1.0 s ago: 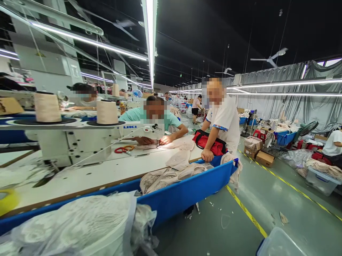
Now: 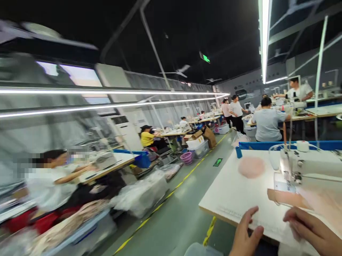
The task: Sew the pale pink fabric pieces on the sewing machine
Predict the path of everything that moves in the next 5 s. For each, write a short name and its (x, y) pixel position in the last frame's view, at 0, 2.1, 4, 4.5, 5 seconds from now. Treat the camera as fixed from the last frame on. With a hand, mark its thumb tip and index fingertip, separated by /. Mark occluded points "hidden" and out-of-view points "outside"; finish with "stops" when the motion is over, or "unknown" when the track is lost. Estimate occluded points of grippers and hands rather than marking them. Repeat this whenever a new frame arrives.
sheer pale pink fabric piece: hidden (293, 242) (279, 211) (278, 212) (277, 213)
left hand: (260, 229)/(256, 209) (286, 227)/(288, 218) (281, 195)/(281, 197) unknown

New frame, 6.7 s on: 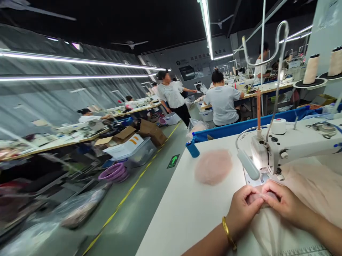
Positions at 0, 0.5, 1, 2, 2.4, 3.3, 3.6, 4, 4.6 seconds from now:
sheer pale pink fabric piece: (267, 222) (265, 224) (269, 227) (279, 235) (264, 240) (266, 219) (268, 222) stops
left hand: (262, 200)/(258, 199) (262, 204)/(262, 204) (309, 220)/(320, 212) (253, 231)/(258, 229) (233, 211)/(227, 214) (265, 207)/(257, 201) (260, 200)/(257, 198) (263, 200)/(261, 201) (263, 201)/(259, 199)
right hand: (261, 194)/(264, 202) (282, 226)/(275, 228) unknown

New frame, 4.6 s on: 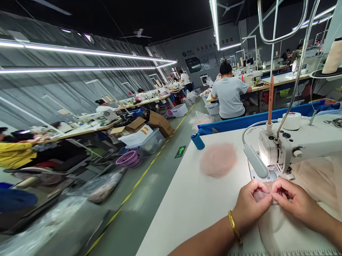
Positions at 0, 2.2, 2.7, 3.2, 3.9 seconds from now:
sheer pale pink fabric piece: (277, 222) outside outside outside (241, 231)
left hand: (271, 199)/(266, 196) (327, 215)/(299, 208) outside (328, 241)/(312, 217) (237, 201)/(240, 197)
right hand: (271, 192)/(275, 199) outside outside unknown

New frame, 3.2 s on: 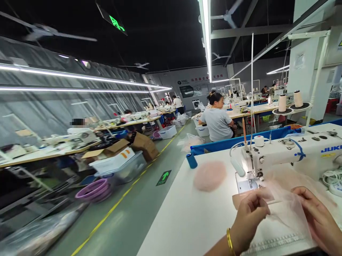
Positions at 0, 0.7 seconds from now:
sheer pale pink fabric piece: (283, 217) (228, 223)
left hand: (274, 206)/(271, 200) (225, 199)/(228, 198)

